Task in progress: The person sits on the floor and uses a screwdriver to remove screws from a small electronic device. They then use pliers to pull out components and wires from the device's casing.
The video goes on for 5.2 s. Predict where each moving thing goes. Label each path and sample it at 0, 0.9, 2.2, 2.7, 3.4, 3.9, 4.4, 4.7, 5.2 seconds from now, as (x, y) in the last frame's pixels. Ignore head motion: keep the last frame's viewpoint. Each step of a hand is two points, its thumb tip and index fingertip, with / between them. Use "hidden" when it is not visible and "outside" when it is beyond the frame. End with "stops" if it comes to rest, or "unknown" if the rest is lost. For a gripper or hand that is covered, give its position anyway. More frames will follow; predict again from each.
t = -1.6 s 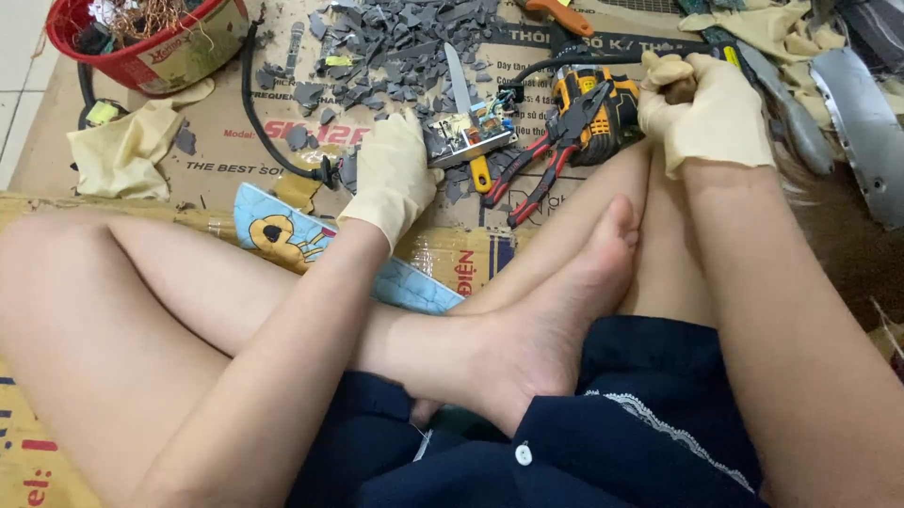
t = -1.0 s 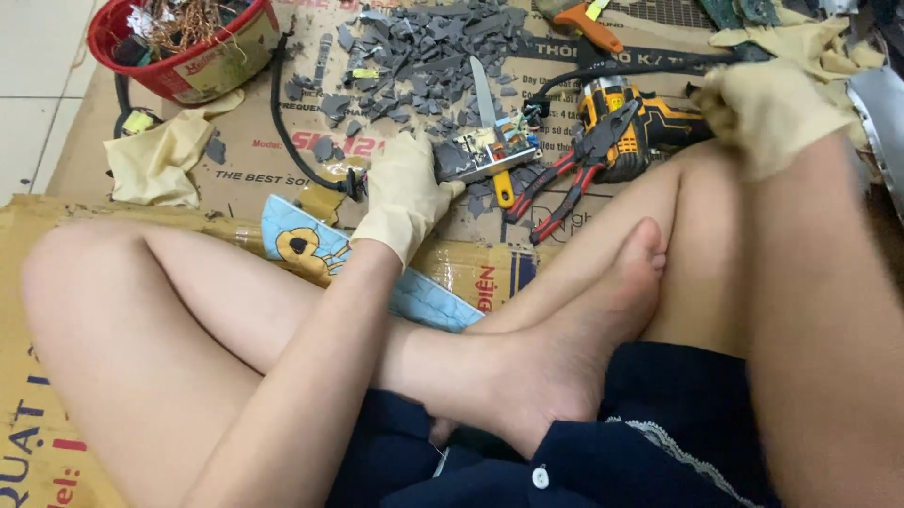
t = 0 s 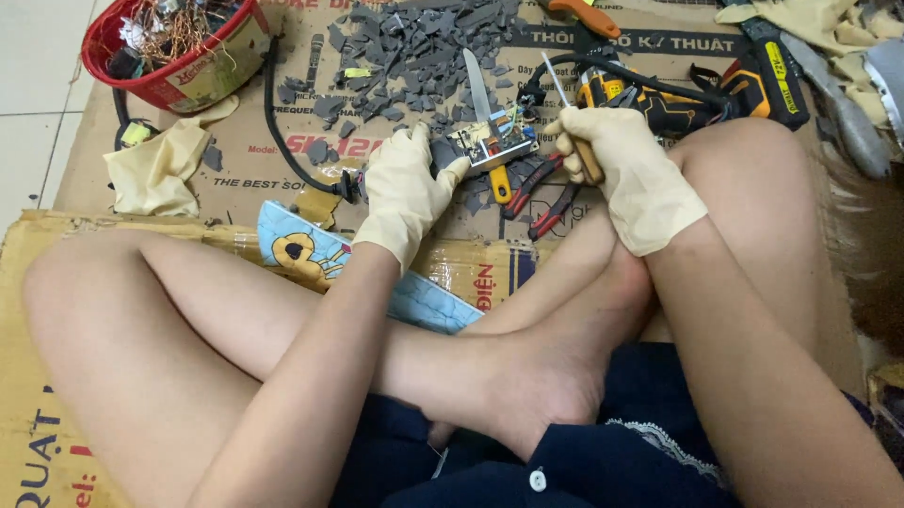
screwdriver with amber handle: (573, 124) (521, 153) (483, 149) (476, 168) (467, 192) (471, 193) (462, 168) (461, 176) (460, 193)
opened power supply unit with black cables: (463, 151) (460, 158) (455, 166) (456, 168) (464, 163) stops
left hand: (462, 164)/(423, 129) (467, 169)/(431, 157) (445, 175)/(435, 144) (455, 177)/(440, 147) (452, 174)/(437, 144) (453, 166)/(435, 142) (452, 159)/(438, 135) stops
right hand: (567, 112)/(558, 125) (518, 146)/(522, 174) (485, 155)/(500, 170) (464, 162)/(485, 157) (462, 191)/(475, 205) (461, 191)/(475, 206) (458, 167)/(469, 206) (449, 187)/(465, 208) (456, 193)/(455, 212)

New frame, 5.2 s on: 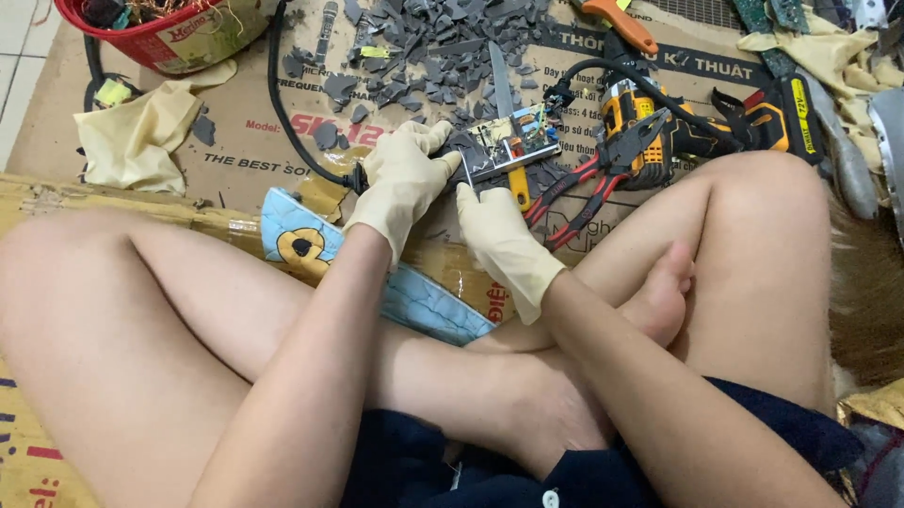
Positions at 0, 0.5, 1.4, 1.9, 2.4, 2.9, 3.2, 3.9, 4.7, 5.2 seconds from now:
screwdriver with amber handle: (472, 188) (470, 195) (478, 175) (503, 151) (479, 157) (480, 162) (472, 163) (490, 160) (516, 178) (511, 183)
opened power supply unit with black cables: (477, 152) (481, 150) (480, 142) (476, 152) (468, 147) (473, 140) (472, 139) (461, 155) (478, 146) (505, 175)
left hand: (460, 150)/(451, 123) (462, 146)/(451, 125) (459, 152)/(451, 123) (463, 161)/(453, 129) (457, 157)/(446, 128) (454, 141)/(446, 124) (461, 119)/(445, 116) (433, 119)/(350, 15) (471, 177)/(439, 142) (492, 211)/(472, 161)
right hand: (468, 188)/(463, 208) (459, 191)/(466, 214) (465, 179)/(492, 199) (515, 153)/(528, 173) (471, 165)/(496, 176) (464, 162)/(476, 180) (463, 158)/(469, 177) (489, 165)/(498, 209) (516, 184)/(513, 223) (506, 193)/(505, 227)

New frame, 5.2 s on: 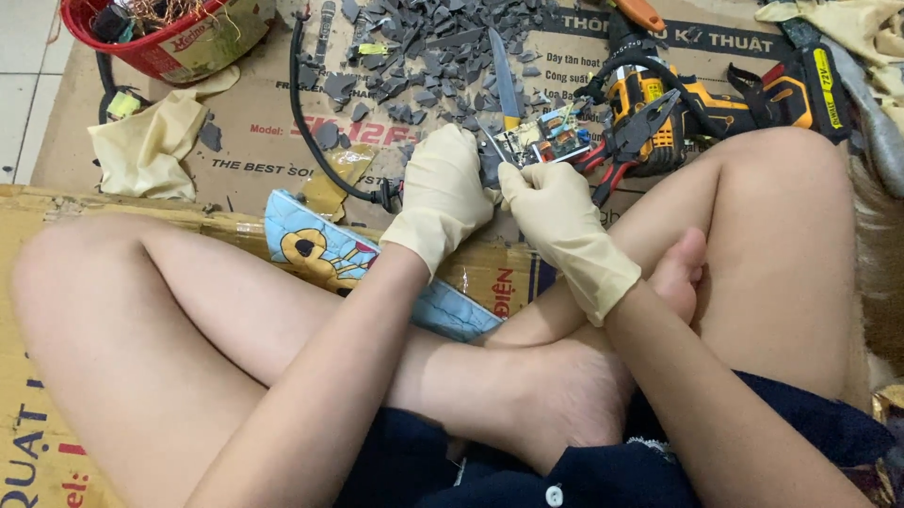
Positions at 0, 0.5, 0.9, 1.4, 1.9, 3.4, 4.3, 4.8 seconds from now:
screwdriver with amber handle: (507, 161) (542, 147) (572, 127) (564, 117) (527, 120) (512, 147) (505, 175) (520, 191)
left hand: (493, 192)/(471, 144) (499, 185)/(469, 140) (499, 191)/(464, 151) (501, 190)/(464, 158) (500, 196)/(469, 154) (503, 204)/(472, 147) (494, 161)/(470, 155) (500, 154)/(509, 123)
right hand: (503, 172)/(505, 205) (539, 141)/(547, 170) (558, 119)/(603, 121) (552, 109)/(590, 100) (529, 115)/(547, 131) (516, 150)/(544, 164) (508, 182)/(520, 202) (508, 185)/(519, 207)

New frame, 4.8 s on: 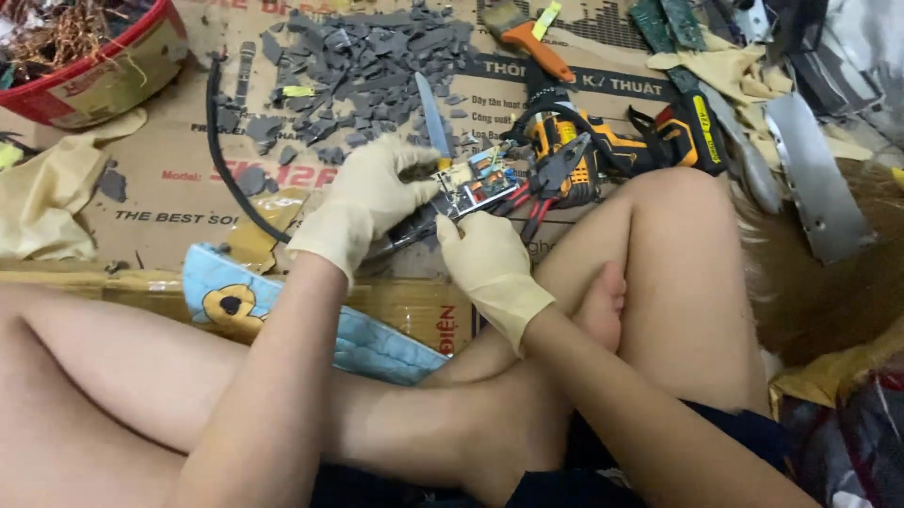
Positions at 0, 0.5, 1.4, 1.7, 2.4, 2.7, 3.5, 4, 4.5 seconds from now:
screwdriver with amber handle: (455, 226) (450, 228) (443, 229) (440, 225) (442, 226) (437, 230) (433, 232) (457, 226) (479, 201)
left hand: (433, 191)/(439, 160) (429, 180)/(429, 177) (436, 152)/(415, 175) (406, 128)/(387, 158) (357, 156)/(347, 169) (341, 134)/(339, 136) (407, 209)/(395, 183) (402, 231)/(391, 192) (413, 235)/(391, 185)
right hand: (443, 221)/(454, 241) (443, 217)/(461, 248) (435, 226)/(454, 251) (437, 228)/(458, 250) (434, 241)/(449, 252) (432, 251)/(447, 257) (427, 250)/(442, 257) (444, 243)/(453, 244) (478, 207)/(476, 227)

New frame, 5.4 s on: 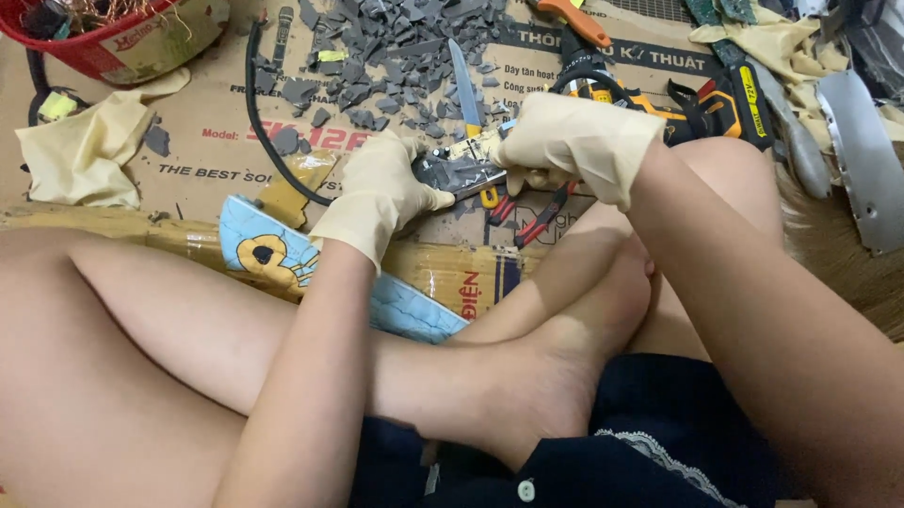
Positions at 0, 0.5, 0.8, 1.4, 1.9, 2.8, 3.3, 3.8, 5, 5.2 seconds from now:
screwdriver with amber handle: (501, 148) (492, 156) (494, 152) (508, 146) (498, 147) (508, 168) (513, 180) (511, 162) (531, 163) (531, 172)
left hand: (438, 205)/(423, 159) (447, 212)/(427, 163) (450, 216)/(427, 161) (454, 218)/(428, 163) (453, 219)/(428, 164) (455, 208)/(435, 162) (450, 203)/(430, 161) (450, 197)/(440, 152) (449, 217)/(411, 173) (457, 219)/(428, 169)
right hand: (517, 163)/(521, 195) (513, 163)/(523, 183) (521, 165)/(533, 179) (547, 150)/(563, 147) (510, 172)/(525, 181) (483, 148)/(506, 165) (522, 190)/(529, 204) (511, 155)/(536, 164) (539, 162)/(544, 181) (540, 165)/(547, 195)

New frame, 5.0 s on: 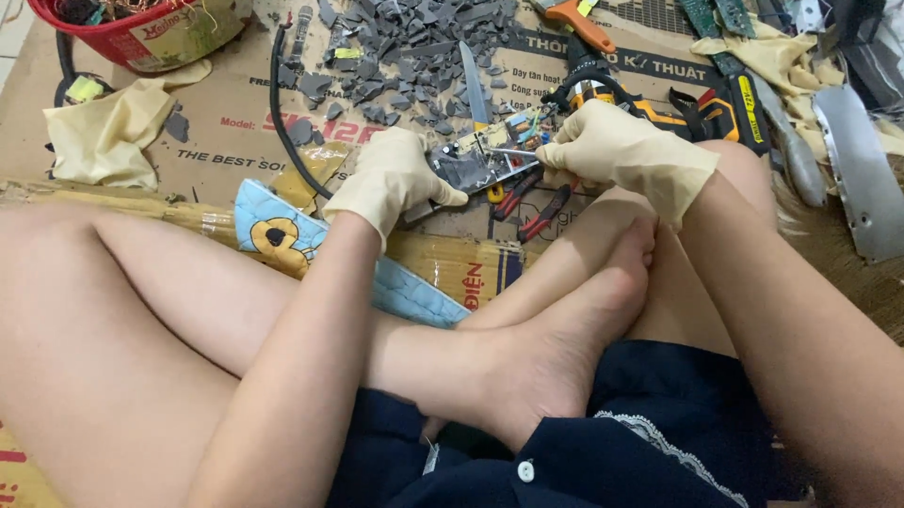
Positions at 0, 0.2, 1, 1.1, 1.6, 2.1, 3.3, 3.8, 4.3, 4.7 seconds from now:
screwdriver with amber handle: (541, 155) (540, 163) (539, 156) (539, 155) (516, 175) (501, 192) (502, 188) (497, 190) stops
opened power supply unit with black cables: (469, 165) (473, 164) (476, 171) (476, 169) (481, 174) (482, 175) (474, 158) (486, 159) (473, 155) (478, 163)
left hand: (460, 207)/(425, 165) (467, 209)/(442, 161) (465, 218)/(440, 161) (465, 218)/(441, 158) (469, 216)/(439, 175) (472, 219)/(442, 176) (490, 162)/(434, 164) (481, 164)/(488, 140) (470, 137)/(448, 138) (470, 112)/(450, 131)
right hand: (548, 155)/(552, 173) (549, 156)/(555, 186) (538, 153)/(556, 174) (539, 155)/(558, 174) (526, 169)/(540, 190) (503, 194)/(517, 215) (499, 195)/(504, 216) (496, 194)/(498, 208) stops

